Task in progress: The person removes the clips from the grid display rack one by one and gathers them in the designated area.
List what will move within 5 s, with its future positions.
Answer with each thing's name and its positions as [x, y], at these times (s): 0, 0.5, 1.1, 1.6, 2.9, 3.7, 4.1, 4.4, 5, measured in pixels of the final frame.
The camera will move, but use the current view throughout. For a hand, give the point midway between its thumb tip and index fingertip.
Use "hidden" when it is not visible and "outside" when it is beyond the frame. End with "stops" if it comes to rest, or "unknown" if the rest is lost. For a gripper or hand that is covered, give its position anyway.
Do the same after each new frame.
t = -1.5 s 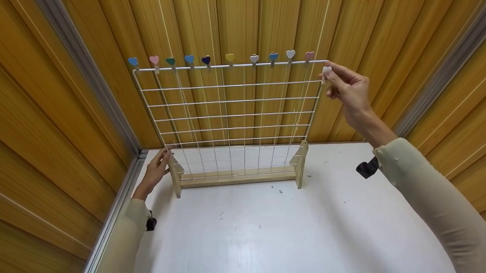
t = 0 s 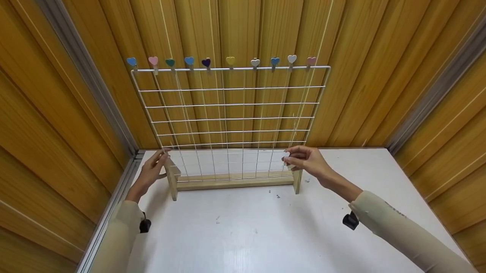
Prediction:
pale grey heart clip: [286, 156] [268, 180] [258, 203] [255, 207] stops
right hand: [289, 159] [271, 182] [260, 204] [257, 208] [297, 132] [319, 69] [309, 61] [311, 60] [312, 57]

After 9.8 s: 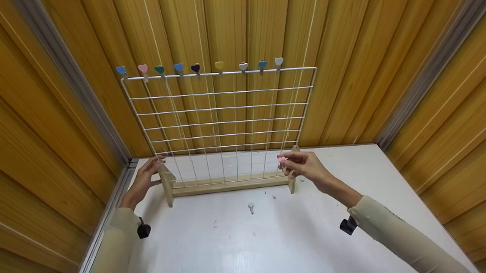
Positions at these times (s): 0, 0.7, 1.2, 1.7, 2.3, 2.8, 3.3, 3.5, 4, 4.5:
pink heart clip: [283, 162] [278, 187] [261, 198] [261, 203] stops
right hand: [284, 163] [279, 189] [265, 200] [264, 205] [262, 205] [275, 185] [283, 150] [285, 133] [295, 86] [286, 65]

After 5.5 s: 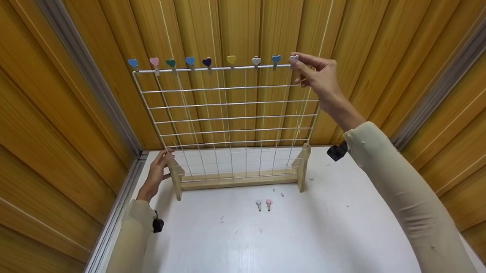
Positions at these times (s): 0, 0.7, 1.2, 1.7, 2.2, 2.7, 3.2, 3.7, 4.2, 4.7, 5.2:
white heart clip: [294, 60] [295, 57] [297, 55] [299, 54] [303, 52] [304, 81] [296, 148] [294, 190] [288, 202] [289, 208] [286, 212]
right hand: [296, 60] [296, 57] [300, 54] [304, 52] [305, 53] [306, 83] [298, 152] [296, 192] [290, 201] [290, 208] [288, 212]

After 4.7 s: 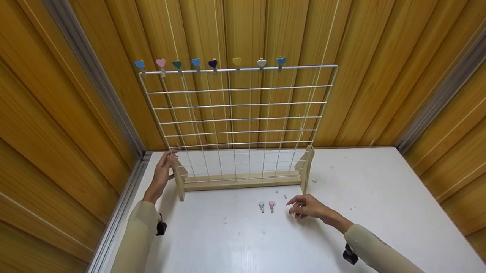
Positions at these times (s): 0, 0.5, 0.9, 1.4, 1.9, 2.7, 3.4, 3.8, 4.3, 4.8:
white heart clip: [292, 211] [289, 214] [286, 212] [281, 206] stops
right hand: [294, 210] [291, 214] [289, 213] [285, 206] [285, 201] [299, 141] [292, 60] [281, 63] stops

